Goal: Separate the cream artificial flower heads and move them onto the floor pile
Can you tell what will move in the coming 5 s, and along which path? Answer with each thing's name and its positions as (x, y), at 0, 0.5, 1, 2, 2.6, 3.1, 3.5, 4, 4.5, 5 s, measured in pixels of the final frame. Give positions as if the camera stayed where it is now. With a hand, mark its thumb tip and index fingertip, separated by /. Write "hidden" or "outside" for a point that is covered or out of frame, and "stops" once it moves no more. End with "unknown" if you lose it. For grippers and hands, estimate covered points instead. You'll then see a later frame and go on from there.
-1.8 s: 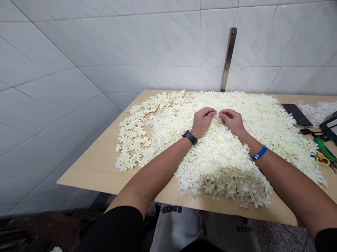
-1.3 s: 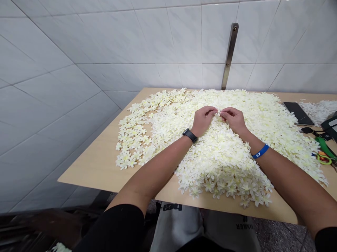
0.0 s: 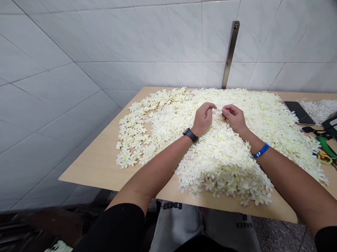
left hand: (212, 108)/(216, 109) (218, 107)/(216, 111) (221, 110)/(219, 111) (215, 108)/(220, 102) (218, 111)/(217, 115) (216, 108)/(218, 108) (218, 110)/(218, 109) (216, 115)/(219, 113) (202, 63)/(208, 67) (158, 115)/(161, 117)
right hand: (222, 110)/(223, 111) (222, 110)/(222, 112) (221, 109)/(222, 113) (220, 110)/(223, 110) (218, 112)/(221, 112) (223, 107)/(224, 110) (221, 111)/(219, 112) (219, 116)/(214, 114) (236, 88)/(230, 89) (215, 117)/(214, 112)

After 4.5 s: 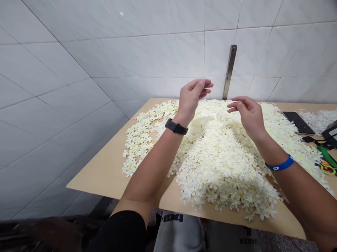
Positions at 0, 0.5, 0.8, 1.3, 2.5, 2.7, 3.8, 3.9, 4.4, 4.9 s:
cream artificial flower head: hidden hidden hidden hidden (226, 116) (238, 99) (251, 89) (247, 87) (233, 94) (237, 96)
left hand: (205, 81)/(210, 84) (164, 125)/(166, 127) (152, 141)/(153, 141) (176, 135)/(179, 126) (224, 117)/(230, 108) (237, 103)/(233, 111) (261, 79)/(234, 112) (259, 79)/(233, 112) (251, 75)/(230, 112) (250, 76)/(231, 111)
right hand: (236, 102)/(230, 103) (217, 127)/(216, 122) (219, 131)/(216, 132) (216, 133)/(213, 130) (228, 114)/(222, 119) (233, 98)/(233, 113) (251, 67)/(251, 105) (247, 71)/(249, 106) (244, 73)/(243, 107) (246, 71)/(245, 105)

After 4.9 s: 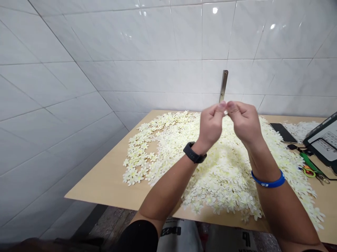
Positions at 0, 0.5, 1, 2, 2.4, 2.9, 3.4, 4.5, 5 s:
cream artificial flower head: (226, 111) (233, 107) (238, 118) (225, 144) stops
left hand: (233, 100)/(223, 122) (236, 101)/(225, 122) (235, 117)/(238, 115) (223, 144)/(223, 146) (224, 145)/(225, 143) (222, 143)/(223, 140) (222, 143)/(222, 144) (225, 145)/(226, 145) (224, 143)/(225, 141)
right hand: (230, 96)/(233, 118) (233, 97)/(240, 117) (238, 112)/(237, 124) (224, 149)/(227, 147) (227, 147)/(229, 147) stops

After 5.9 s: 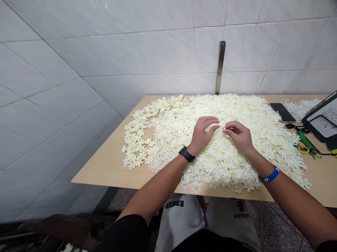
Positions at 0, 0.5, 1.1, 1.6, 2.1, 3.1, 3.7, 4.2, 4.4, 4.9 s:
left hand: (219, 125)/(220, 123) (219, 126)/(220, 129) (220, 127)/(221, 127) (221, 128)/(222, 131) (217, 124)/(216, 126) (222, 128)/(221, 129) (221, 127)/(221, 130) (217, 124)/(216, 127) (214, 122)/(213, 129) (218, 126)/(219, 124)

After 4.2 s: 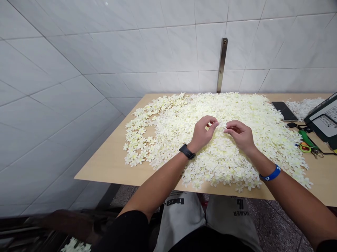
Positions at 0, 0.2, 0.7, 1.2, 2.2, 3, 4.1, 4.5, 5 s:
left hand: (219, 122)/(217, 126) (216, 121)/(214, 127) (219, 124)/(220, 123) (222, 126)/(223, 129) (223, 126)/(222, 129) (225, 128)/(225, 129) (217, 123)/(218, 124) (217, 121)/(212, 126) (215, 120)/(214, 122)
right hand: (223, 130)/(226, 130) (223, 130)/(226, 130) (224, 129)/(226, 129) (222, 131)/(225, 130) (222, 132)/(225, 130) (225, 128)/(226, 130) (229, 123)/(231, 128) stops

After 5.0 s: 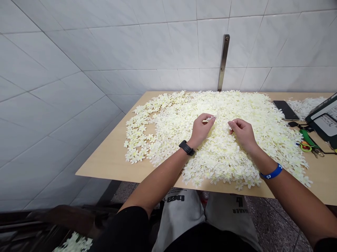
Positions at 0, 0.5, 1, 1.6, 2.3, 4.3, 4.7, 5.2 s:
left hand: (216, 118)/(214, 120) (217, 117)/(214, 123) (214, 113)/(217, 108) (206, 154)/(208, 132) (206, 195)/(203, 158) (153, 138)/(154, 141) (149, 139)/(151, 139) (152, 130)/(151, 128)
right hand: (227, 121)/(231, 129) (228, 122)/(230, 125) (239, 118)/(238, 106) (215, 139)/(212, 123) (229, 176)/(220, 161) (241, 129)/(236, 125) (252, 124)/(245, 120) (251, 124)/(245, 122)

